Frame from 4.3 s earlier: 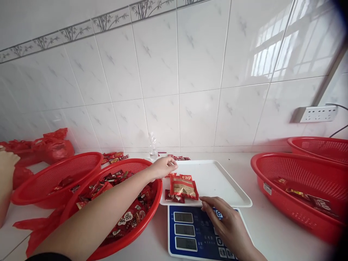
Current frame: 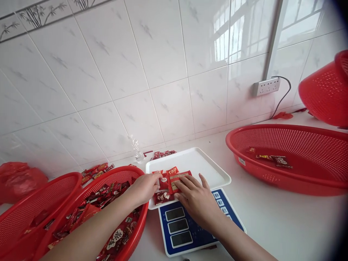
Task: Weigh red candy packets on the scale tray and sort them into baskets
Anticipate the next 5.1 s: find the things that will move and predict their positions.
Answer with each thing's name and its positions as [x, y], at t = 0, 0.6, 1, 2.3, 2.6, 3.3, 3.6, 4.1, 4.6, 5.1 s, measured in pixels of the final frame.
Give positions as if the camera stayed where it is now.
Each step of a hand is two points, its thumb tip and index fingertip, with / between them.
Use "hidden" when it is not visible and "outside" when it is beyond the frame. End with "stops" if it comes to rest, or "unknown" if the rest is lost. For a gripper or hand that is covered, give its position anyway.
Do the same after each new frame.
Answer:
orange-red candy packet: [173, 171] [173, 171] [173, 171] [173, 171] [173, 171] [173, 171] [174, 170] [169, 173] [169, 180] [170, 180]
left hand: [157, 186]/[162, 184] [160, 199]/[163, 180] [157, 190]/[165, 184] [161, 175]/[160, 183] [158, 173]/[158, 181] [171, 176]/[170, 169] [178, 178]/[177, 173] [173, 186]/[168, 170] [174, 195]/[173, 179] [178, 190]/[174, 175]

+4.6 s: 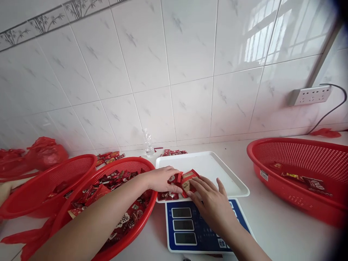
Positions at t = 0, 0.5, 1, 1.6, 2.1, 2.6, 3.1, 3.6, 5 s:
large red and gold packet: [189, 181] [189, 179] [189, 182] [187, 184] [188, 182] [185, 186] stops
dark red candy packet: [168, 196] [171, 192] [174, 188] hidden hidden [171, 177] hidden hidden hidden
orange-red candy packet: [179, 177] [180, 177] [180, 179] [178, 171] [180, 171] [182, 172] [182, 172] [184, 171] [180, 169]
left hand: [185, 193]/[183, 177] [189, 188]/[185, 174] [182, 203]/[186, 174] [177, 175]/[183, 171] [193, 194]/[188, 170] [166, 200]/[176, 170] [176, 176]/[174, 176] [182, 172]/[183, 164] [186, 171]/[184, 173]
right hand: [191, 190]/[187, 184] [190, 190]/[188, 185] [191, 189]/[189, 185] [195, 188]/[190, 187] [186, 195]/[183, 186] [190, 190]/[186, 182] [190, 190]/[186, 184] [190, 190]/[185, 184] [202, 186]/[192, 182]

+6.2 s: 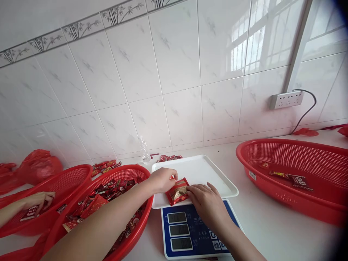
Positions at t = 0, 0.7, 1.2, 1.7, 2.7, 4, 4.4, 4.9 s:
large red and gold packet: [178, 192] [182, 189] [122, 164] [59, 198] [51, 205] stops
bunch of small dark red candies: hidden hidden hidden hidden [126, 189] [157, 188] stops
left hand: [175, 180]/[177, 182] [189, 196]/[181, 185] [129, 165]/[129, 159] [77, 176]/[72, 174] [132, 196]/[139, 180] [146, 178]/[148, 173] [148, 200]/[142, 183] [144, 206]/[146, 197]
right hand: [191, 189]/[185, 193] [189, 190]/[183, 187] [188, 191]/[184, 185] [186, 193]/[182, 187] [185, 194]/[180, 191] [180, 198]/[175, 191] stops

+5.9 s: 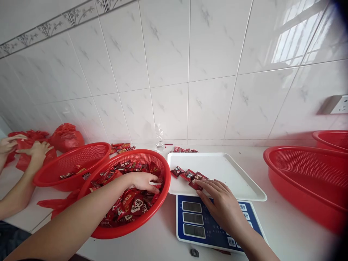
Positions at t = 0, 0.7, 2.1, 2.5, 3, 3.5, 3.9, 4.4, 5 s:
bunch of red and white packets: [156, 183] [157, 162] [187, 177] [187, 177] [187, 177] [189, 178] [186, 176] [187, 166] [320, 169]
left hand: [160, 195]/[161, 188] [164, 154]/[162, 155] [144, 186]/[147, 183] [150, 163]/[151, 164] [180, 185]/[187, 171] [193, 227]/[199, 228] [194, 235]/[198, 235] [194, 236]/[196, 237] [197, 240]/[198, 239]
right hand: [199, 189]/[194, 182] [200, 189]/[194, 182] [199, 189]/[194, 182] [200, 189]/[194, 181] [202, 188]/[194, 181] [196, 186]/[192, 173] [180, 185]/[179, 168] [182, 169]/[186, 161] [294, 161]/[311, 166]

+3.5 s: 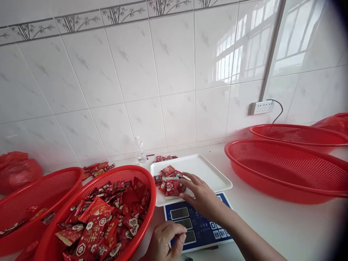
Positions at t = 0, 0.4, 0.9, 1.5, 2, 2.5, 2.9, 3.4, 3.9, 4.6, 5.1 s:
bunch of small dark red candies: [160, 182] [160, 182] [160, 182] [160, 182] [160, 182] [166, 179] [170, 179] [222, 149] hidden hidden hidden
bunch of red and white packets: [173, 186] [170, 184] [170, 174] [256, 155] hidden hidden hidden hidden hidden hidden hidden
left hand: [183, 235]/[188, 234] [186, 243]/[189, 241] [186, 244]/[188, 245] [188, 247]/[190, 246] [186, 241]/[187, 243] [187, 243]/[187, 244] [185, 240]/[187, 242] [183, 239]/[186, 240] [180, 238]/[186, 240] [178, 237]/[184, 243] [179, 238]/[186, 239]
right hand: [180, 192]/[175, 180] [166, 195]/[162, 178] [166, 178]/[168, 169] [241, 152]/[251, 153] [170, 180]/[169, 166] [167, 185]/[161, 180] [168, 181]/[169, 181] [219, 149]/[223, 152] [202, 161]/[201, 155] [140, 215]/[130, 213] [147, 176]/[149, 175]

